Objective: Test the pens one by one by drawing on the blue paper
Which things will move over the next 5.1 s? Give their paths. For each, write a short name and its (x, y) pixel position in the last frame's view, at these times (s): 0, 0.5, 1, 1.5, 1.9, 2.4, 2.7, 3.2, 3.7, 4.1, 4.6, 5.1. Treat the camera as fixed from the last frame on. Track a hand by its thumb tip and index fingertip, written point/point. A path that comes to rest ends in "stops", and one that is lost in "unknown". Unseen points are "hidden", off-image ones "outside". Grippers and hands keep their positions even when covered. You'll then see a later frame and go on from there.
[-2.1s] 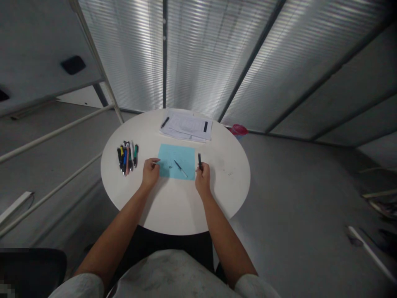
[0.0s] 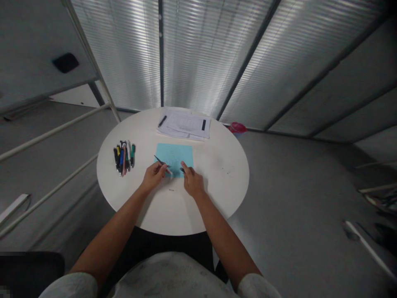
right hand: (185, 174)/(181, 163) (179, 177)/(178, 173) (182, 176)/(175, 168) (179, 175)/(177, 170) (180, 173)/(178, 169) (181, 174)/(178, 170) (180, 175)/(177, 170) (180, 175)/(176, 170) (180, 176)/(176, 173) stops

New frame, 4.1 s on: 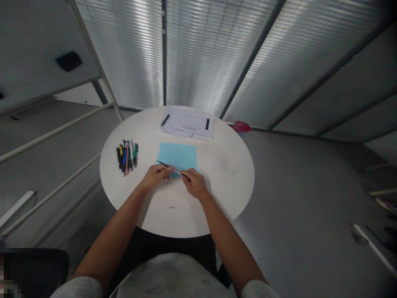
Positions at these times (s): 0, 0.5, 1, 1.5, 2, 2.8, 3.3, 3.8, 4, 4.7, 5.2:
black pen barrel: (186, 177) (186, 177) (186, 177) (192, 172) (196, 169) (195, 173) stops
thin pen ink refill: (169, 167) (169, 167) (170, 169) (180, 162) (181, 167) (182, 173) stops
small metal pen spring: (172, 207) (172, 207) (172, 207) (172, 207) (172, 207) (172, 207) (172, 207) hidden hidden hidden (165, 156)
left hand: (171, 170)/(170, 176) (172, 170)/(174, 171) (173, 172)/(175, 174) (175, 175)/(177, 173) (173, 173)/(176, 173) (172, 176)/(176, 174) (174, 180)/(173, 183) (178, 203)/(175, 202) (178, 202)/(174, 203) (177, 201)/(172, 206) (165, 148)/(165, 159)
right hand: (183, 177)/(179, 173) (182, 177)/(180, 175) (182, 177)/(180, 176) (189, 172)/(187, 169) (195, 170)/(193, 166) (184, 174)/(182, 170) (185, 174)/(184, 173) stops

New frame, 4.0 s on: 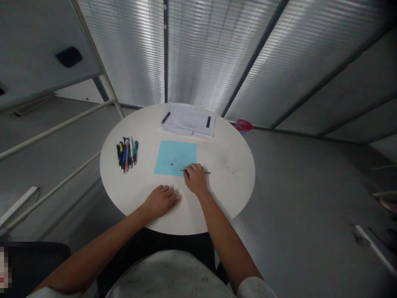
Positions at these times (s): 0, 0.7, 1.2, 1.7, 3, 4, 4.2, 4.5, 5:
black pen barrel: (195, 171) (195, 172) (196, 172) (195, 171) (188, 163) (191, 163) stops
small metal pen spring: hidden hidden (163, 153) (161, 155) (172, 156) (174, 157) hidden hidden hidden
left hand: (177, 200)/(173, 200) (176, 199)/(171, 204) (164, 146)/(164, 156) (162, 149)/(164, 155) (172, 156)/(171, 155) (174, 159)/(174, 159) stops
right hand: (185, 172)/(184, 171) (185, 172)/(184, 171) (186, 172)/(185, 171) (186, 172)/(185, 171) (178, 162)/(176, 157) (179, 162)/(177, 159) stops

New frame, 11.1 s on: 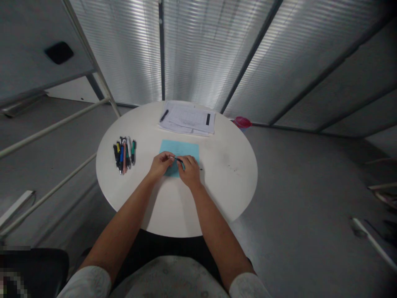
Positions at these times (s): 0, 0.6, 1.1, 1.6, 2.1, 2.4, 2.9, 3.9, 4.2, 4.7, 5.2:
black pen barrel: (188, 164) (188, 164) (189, 164) (189, 165) (183, 160) stops
right hand: (179, 162)/(177, 158) (180, 163)/(178, 160) (182, 164)/(180, 166) (185, 167)/(180, 164) (183, 162)/(182, 159) (179, 163)/(178, 160) (178, 164)/(178, 158) (178, 164)/(179, 160) (179, 163)/(178, 161) stops

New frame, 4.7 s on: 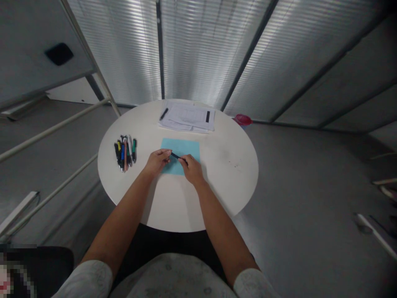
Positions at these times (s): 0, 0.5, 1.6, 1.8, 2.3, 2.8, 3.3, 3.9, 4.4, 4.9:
black pen barrel: (181, 158) (181, 158) (181, 158) (182, 156) (184, 153) (185, 151) (185, 152) (209, 153) (205, 154) (203, 153)
small silver pen tip cone: (170, 152) (170, 152) (166, 153) (168, 153) (169, 153) (169, 152) (170, 153) (195, 153) (190, 155) (190, 154)
right hand: (179, 160)/(179, 160) (180, 159)/(179, 160) (184, 158)/(184, 157) (194, 153)/(191, 155) (200, 153)/(196, 151) (204, 150)/(196, 149) (202, 149)/(186, 150) (225, 150)/(212, 152) (221, 150)/(209, 156) (216, 149)/(208, 153)

